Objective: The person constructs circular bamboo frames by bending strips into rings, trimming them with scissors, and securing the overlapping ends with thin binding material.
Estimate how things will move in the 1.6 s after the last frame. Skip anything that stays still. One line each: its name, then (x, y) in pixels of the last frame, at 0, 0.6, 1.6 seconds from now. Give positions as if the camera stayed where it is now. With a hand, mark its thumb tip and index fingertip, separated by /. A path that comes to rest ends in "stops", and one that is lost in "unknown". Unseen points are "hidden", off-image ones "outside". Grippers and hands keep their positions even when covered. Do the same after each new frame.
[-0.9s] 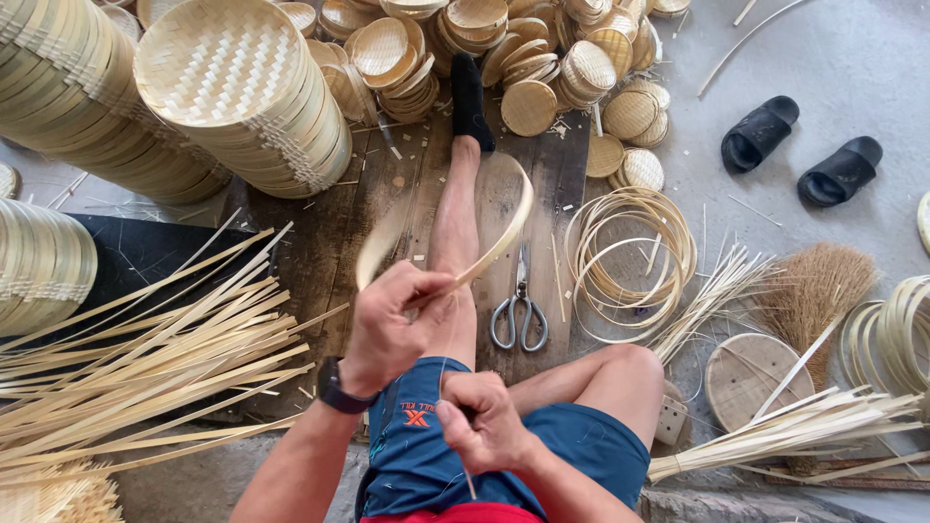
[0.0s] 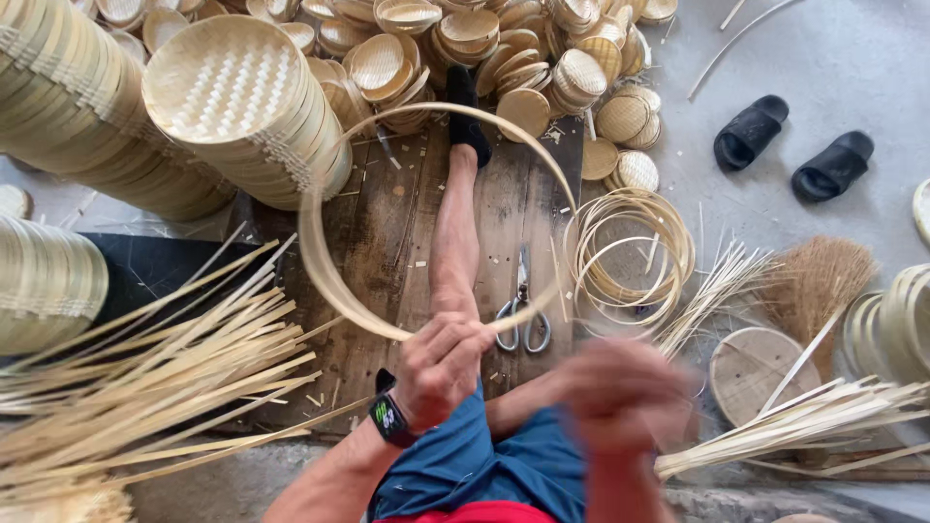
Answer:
bamboo strip ring: (437, 224) (518, 303) (533, 408)
thin binding strip: (477, 388) (488, 356) (480, 345)
left hand: (470, 331)/(472, 325) (470, 321)/(471, 306) (491, 275)/(500, 333)
right hand: (569, 376)/(571, 383) (522, 348)/(532, 316) (511, 315)/(517, 311)

